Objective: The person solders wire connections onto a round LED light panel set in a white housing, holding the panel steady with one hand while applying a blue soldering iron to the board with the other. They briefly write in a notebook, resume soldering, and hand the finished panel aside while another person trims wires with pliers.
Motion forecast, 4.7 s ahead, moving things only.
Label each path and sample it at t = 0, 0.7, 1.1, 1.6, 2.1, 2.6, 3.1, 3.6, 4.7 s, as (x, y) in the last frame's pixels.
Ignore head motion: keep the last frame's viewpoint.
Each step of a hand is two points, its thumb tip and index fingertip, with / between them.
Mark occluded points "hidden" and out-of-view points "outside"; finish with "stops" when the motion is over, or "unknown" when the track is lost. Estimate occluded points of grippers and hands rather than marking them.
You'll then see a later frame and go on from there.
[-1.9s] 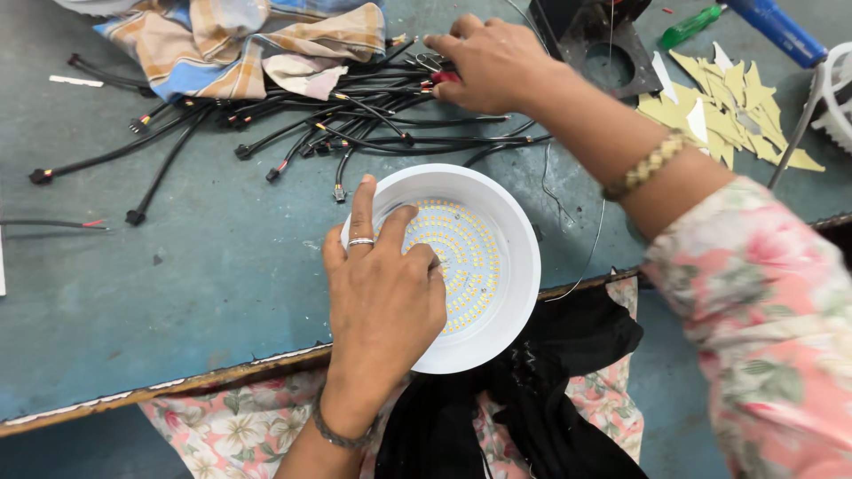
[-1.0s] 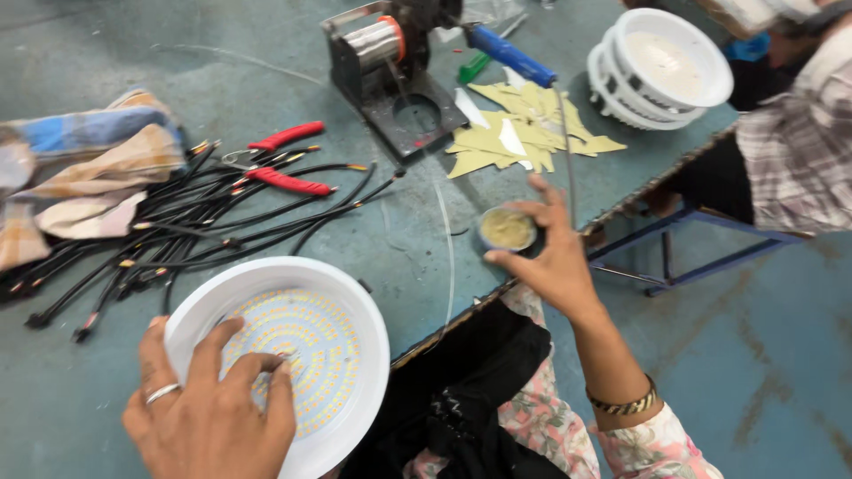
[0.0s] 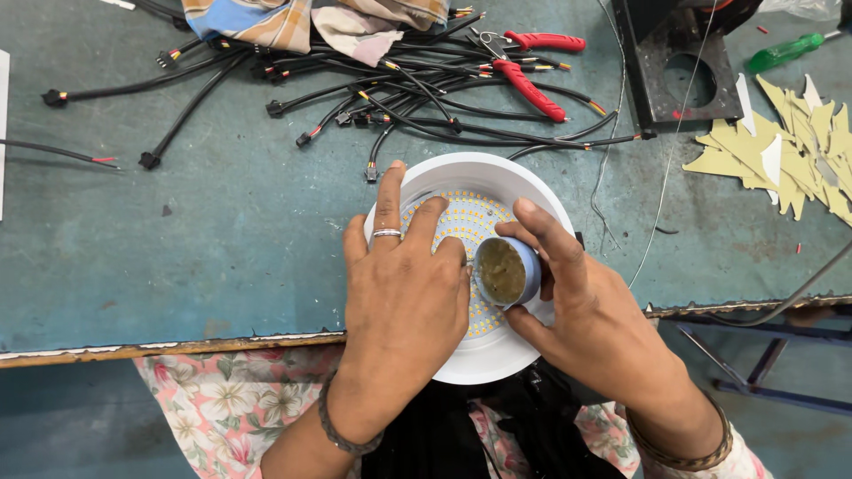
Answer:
small blue tub of flux paste: (506, 271) (598, 284) (649, 252) outside outside outside outside outside (691, 318)
round LED panel in white housing: (470, 267) (567, 282) (610, 250) outside outside outside (851, 372) (705, 344) (551, 315)
left hand: (459, 268)/(448, 259) (556, 279)/(540, 272) (600, 250)/(585, 241) outside/(841, 323) outside outside (849, 371)/(822, 355) (712, 349)/(696, 336) (541, 321)/(535, 317)
right hand: (514, 311)/(535, 199) (598, 324)/(640, 213) (641, 293)/(703, 181) outside outside outside outside outside (667, 341)/(783, 247)

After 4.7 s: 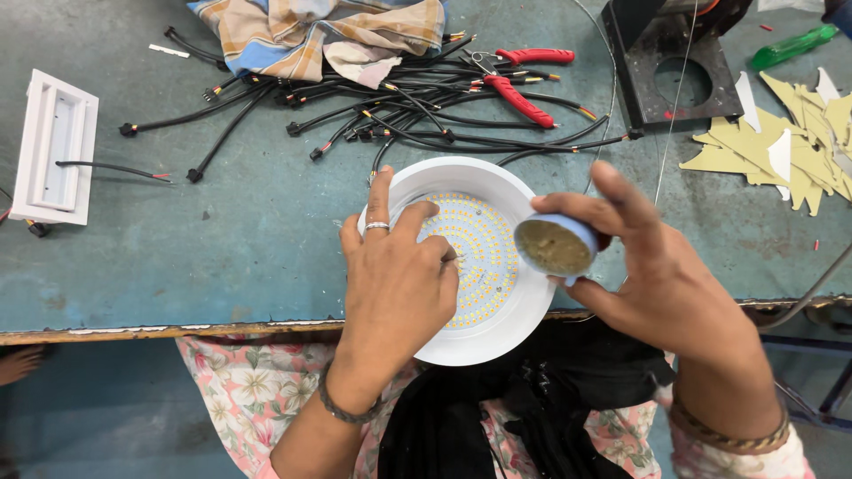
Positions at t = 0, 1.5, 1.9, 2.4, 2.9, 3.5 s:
small blue tub of flux paste: (556, 245) (602, 216) (629, 218) stops
round LED panel in white housing: (457, 261) (408, 246) (406, 238) (417, 232) (421, 229) (407, 231)
left hand: (445, 265)/(443, 264) (403, 247)/(395, 242) (391, 234)/(387, 232) (405, 234)/(401, 235) (404, 236)/(402, 235) (392, 237)/(391, 232)
right hand: (546, 273)/(589, 153) (578, 244)/(698, 168) (607, 242)/(714, 183) (606, 235)/(719, 173) (611, 237)/(719, 175) (694, 177)/(765, 124)

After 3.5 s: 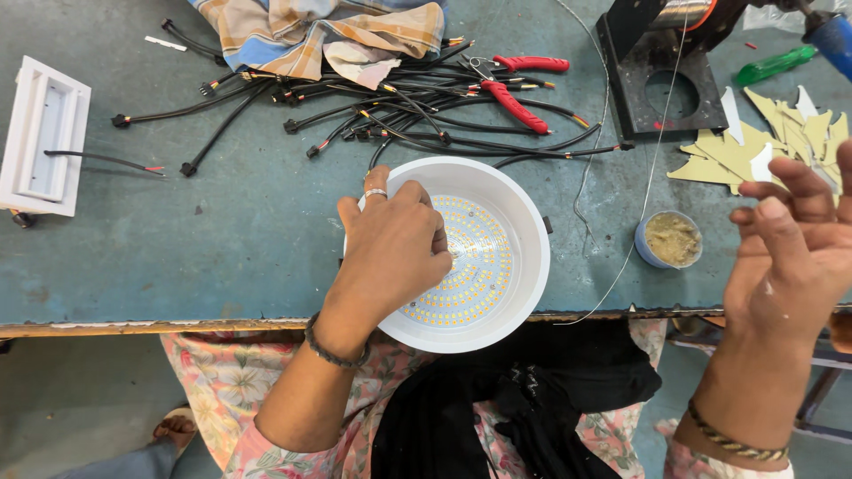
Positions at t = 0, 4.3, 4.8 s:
round LED panel in white housing: (450, 254) (478, 206) (478, 203)
left hand: (434, 260)/(432, 254) (470, 232)/(466, 209) (467, 232)/(464, 210)

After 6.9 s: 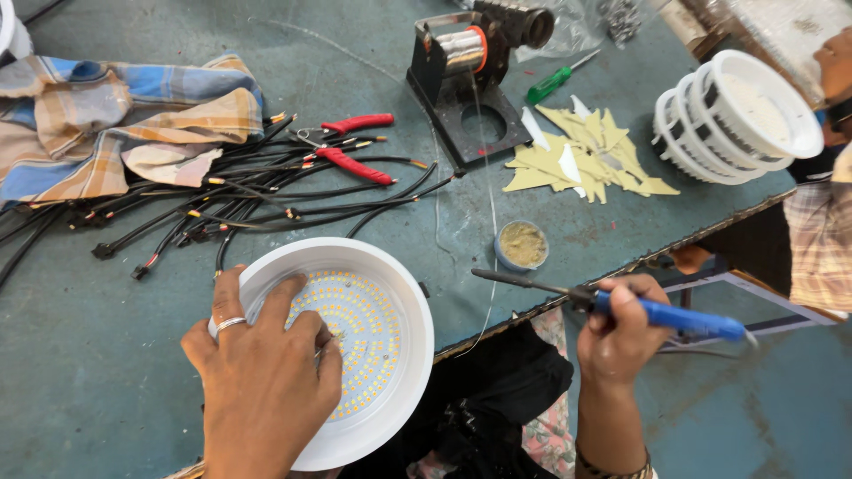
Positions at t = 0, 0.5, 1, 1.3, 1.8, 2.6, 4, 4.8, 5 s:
blue soldering iron: (626, 306) (643, 287) (597, 244) (562, 249) (511, 242) (506, 237) (502, 234) (501, 238) (497, 239)
round LED panel in white housing: (321, 353) (340, 357) (351, 329) (352, 321) (353, 318) (350, 319) (352, 325) (345, 334) (342, 335)
left hand: (323, 346)/(312, 335) (325, 354)/(315, 338) (325, 333)/(319, 329) (325, 326)/(319, 323) (322, 328)/(318, 327) (318, 326)/(316, 324) (319, 329)/(311, 321) (317, 334)/(312, 321) (315, 337)/(307, 320)
right hand: (624, 293)/(612, 290) (665, 273)/(652, 288) (638, 232)/(620, 249) (582, 233)/(576, 243) (471, 247)/(474, 251) (465, 242)/(469, 244) (461, 243)/(463, 243) (451, 251)/(451, 251) (448, 252)/(449, 251)

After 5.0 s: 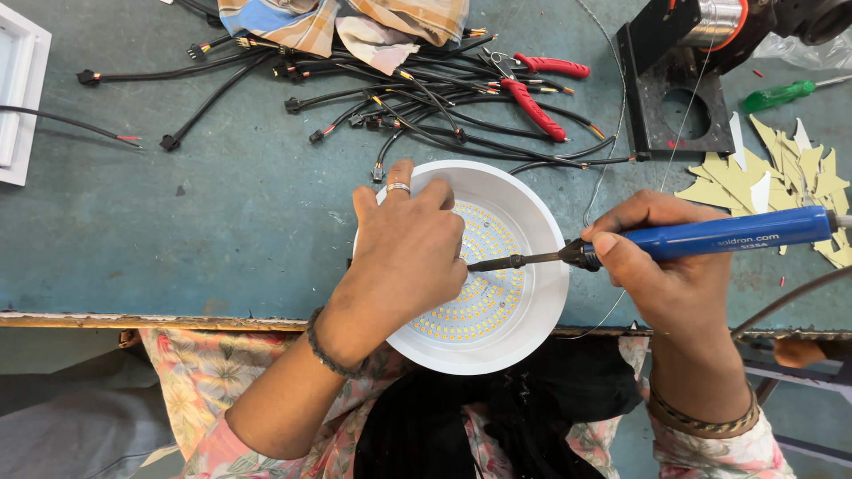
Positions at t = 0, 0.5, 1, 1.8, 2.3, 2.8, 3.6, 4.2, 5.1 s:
blue soldering iron: (659, 245) (671, 245) (658, 238) hidden hidden hidden (612, 275) (604, 269) (592, 262)
round LED panel in white housing: (463, 267) (464, 267) (473, 263) (490, 247) (461, 257) (481, 247) (505, 269) (504, 266) (475, 289)
left hand: (441, 259)/(438, 242) (438, 260)/(434, 245) (447, 257)/(445, 241) (457, 255)/(469, 220) (444, 259)/(449, 227) (437, 243)/(445, 227) (450, 280)/(442, 266) (447, 271)/(445, 267) (435, 282)/(443, 277)
right hand: (602, 237)/(599, 236) (623, 236)/(617, 242) (678, 236)/(665, 232) (579, 259)/(553, 238) unknown

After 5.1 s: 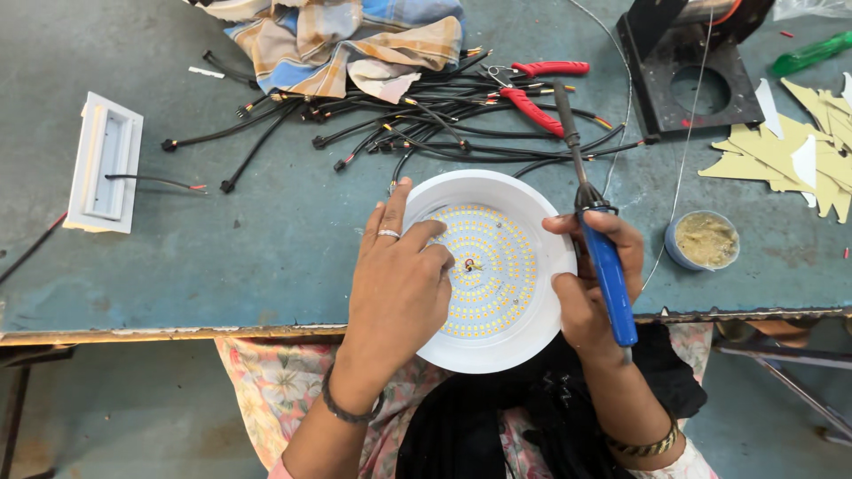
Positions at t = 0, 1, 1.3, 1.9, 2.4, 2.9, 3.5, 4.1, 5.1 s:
blue soldering iron: (596, 233) (592, 236) (584, 240) (542, 233) (544, 232) (595, 240) (605, 232) (601, 231) (672, 240)
round LED panel in white housing: (479, 271) (477, 275) (471, 279) (498, 226) (468, 218) (482, 276) (487, 270) (483, 267) (423, 274)
left hand: (439, 267)/(447, 262) (450, 257)/(445, 248) (438, 290)/(444, 277) unknown
right hand: (563, 271)/(595, 216) (563, 275)/(590, 221) (553, 281)/(576, 227) (522, 264)/(532, 233) (529, 271)/(535, 241) (564, 280)/(591, 225) (572, 273)/(601, 217) (567, 270)/(599, 214) (640, 206)/(662, 180)

